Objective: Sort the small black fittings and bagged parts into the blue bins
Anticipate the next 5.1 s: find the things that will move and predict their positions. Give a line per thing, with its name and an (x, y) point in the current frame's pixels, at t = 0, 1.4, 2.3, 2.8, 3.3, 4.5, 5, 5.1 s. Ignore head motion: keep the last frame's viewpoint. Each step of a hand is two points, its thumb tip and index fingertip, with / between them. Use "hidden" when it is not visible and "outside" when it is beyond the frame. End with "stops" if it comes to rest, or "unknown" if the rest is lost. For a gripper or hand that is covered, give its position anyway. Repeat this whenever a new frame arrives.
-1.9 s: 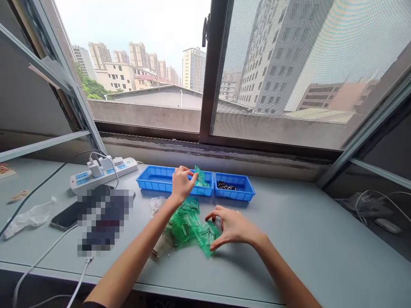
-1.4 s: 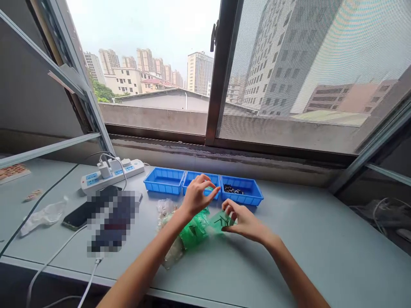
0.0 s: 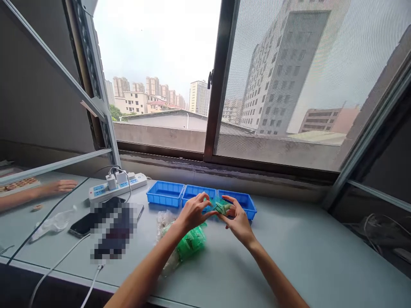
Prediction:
green bag of small parts: (220, 206) (213, 211) (209, 191) (192, 195) hidden hidden hidden hidden
green bag of small parts: hidden hidden hidden hidden hidden (214, 224) (219, 212) (218, 206)
left hand: (216, 211)/(211, 208) (208, 203)/(209, 207) (192, 185)/(192, 189) (185, 182)/(183, 186) (187, 183)/(188, 186) (209, 206)/(208, 204) (211, 203)/(209, 200) (213, 204)/(211, 201)
right hand: (214, 213)/(221, 199) (223, 209)/(219, 217) (213, 195)/(209, 194) (190, 203)/(190, 203) (194, 205)/(193, 202) (208, 231)/(211, 218) (210, 217)/(213, 207) (210, 211)/(213, 203)

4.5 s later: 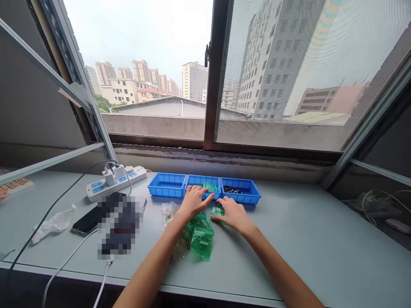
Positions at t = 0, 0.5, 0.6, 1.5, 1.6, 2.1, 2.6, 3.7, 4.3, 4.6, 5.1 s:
green bag of small parts: (218, 211) (223, 199) (221, 194) (222, 178) (217, 176) hidden hidden hidden hidden hidden hidden
green bag of small parts: (202, 244) (202, 244) (202, 244) (202, 244) (202, 244) (202, 244) (202, 244) (209, 180) (208, 175) (207, 169) (196, 185)
left hand: (213, 194)/(210, 192) (214, 192)/(212, 188) (217, 193)/(215, 189) (192, 173)/(193, 176) (185, 172)/(187, 173) (185, 175)/(187, 174) (187, 176)/(189, 174) (203, 178)/(203, 180) (204, 178)/(203, 180) (186, 169)/(191, 171) (184, 175)/(191, 176)
right hand: (213, 218)/(215, 205) (214, 205)/(216, 195) (215, 199)/(217, 191) (222, 178)/(225, 170) (217, 178)/(213, 173) (196, 186)/(193, 184) (196, 204)/(196, 200) (205, 188)/(209, 187) (214, 175)/(214, 175) (213, 172)/(210, 170) (191, 194)/(193, 191)

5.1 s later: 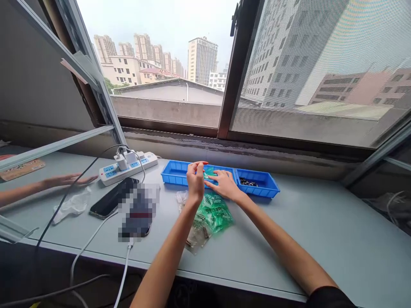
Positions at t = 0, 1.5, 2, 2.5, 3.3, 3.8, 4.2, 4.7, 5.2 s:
green bag of small parts: hidden (220, 208) (233, 191) (237, 175) (242, 179) (229, 173) (211, 177) (210, 174) hidden
left hand: (200, 163)/(207, 164) (223, 178)/(223, 177) (222, 167)/(220, 188) (233, 174)/(228, 177) (234, 176)/(231, 178) (202, 160)/(202, 160) (208, 160)/(205, 167) (207, 161)/(206, 162) (211, 163)/(211, 168)
right hand: (204, 183)/(205, 179) (224, 216)/(218, 206) (236, 191)/(234, 189) (255, 179)/(248, 172) (242, 183)/(247, 171) (230, 177)/(225, 172) (207, 178)/(205, 174) (208, 179)/(206, 178) (217, 192)/(214, 188)

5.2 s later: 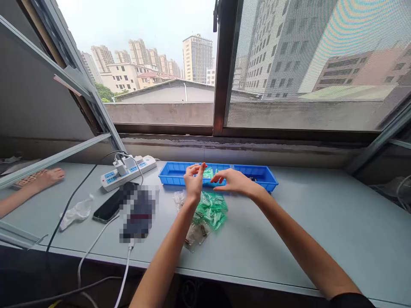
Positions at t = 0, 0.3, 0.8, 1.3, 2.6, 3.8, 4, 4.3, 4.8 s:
green bag of small parts: (216, 204) (217, 203) (227, 198) (235, 179) (230, 183) (218, 175) (214, 174) (212, 175) hidden
left hand: (205, 162)/(206, 167) (209, 165)/(208, 168) (224, 168)/(222, 182) (231, 177)/(228, 176) (227, 174)/(222, 182) (205, 171)/(206, 165) (205, 172)/(206, 166) (204, 171)/(206, 165) (202, 170)/(204, 166)
right hand: (214, 190)/(210, 186) (218, 211)/(211, 197) (225, 208)/(220, 191) (232, 182)/(232, 175) (233, 179)/(233, 173) (217, 176)/(219, 176) (212, 181)/(217, 182) (213, 183)/(217, 183) (205, 205)/(204, 196)

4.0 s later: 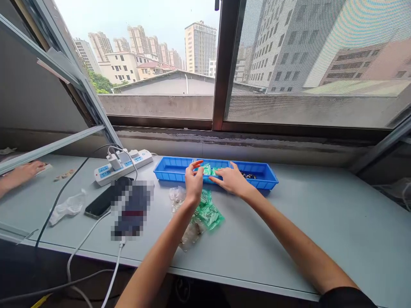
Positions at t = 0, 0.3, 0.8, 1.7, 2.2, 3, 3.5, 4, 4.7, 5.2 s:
green bag of small parts: (205, 198) (205, 198) (205, 198) (211, 162) (211, 162) (206, 170) (202, 170) hidden hidden hidden
green bag of small parts: (213, 218) (213, 218) (213, 218) (213, 218) (213, 218) (213, 218) (213, 218) (211, 215) (225, 171) (225, 175)
left hand: (201, 168)/(203, 162) (200, 168)/(203, 162) (198, 167)/(201, 162) (213, 163)/(214, 168) (208, 161)/(206, 160) (191, 161)/(190, 157) (191, 162)/(191, 157) (192, 161)/(195, 156) (220, 168)/(214, 162) (219, 172)/(219, 172)
right hand: (209, 178)/(214, 179) (209, 180)/(214, 180) (200, 202)/(200, 193) (213, 169)/(210, 156) (221, 160)/(217, 162) (201, 173)/(201, 169) (196, 182)/(202, 176) (213, 221)/(208, 201) (227, 174)/(232, 173) (235, 174)/(232, 184)

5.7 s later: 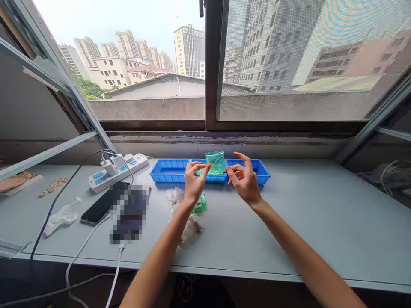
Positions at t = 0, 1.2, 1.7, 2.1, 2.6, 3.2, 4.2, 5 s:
green bag of small parts: hidden (200, 205) (200, 205) (200, 205) (201, 205) (216, 168) (223, 163) (203, 170)
left hand: (209, 165)/(208, 169) (213, 170)/(212, 171) (211, 183)/(212, 186) (207, 172)/(201, 178) (216, 179)/(210, 184) (217, 172)/(213, 161) (192, 161)/(191, 158) (182, 161)/(184, 156)
right hand: (226, 166)/(232, 154) (212, 200)/(211, 202) (203, 214)/(199, 199) (209, 201)/(207, 203) (203, 207)/(206, 201) (221, 172)/(221, 171) (224, 167)/(224, 164) (198, 177)/(197, 173)

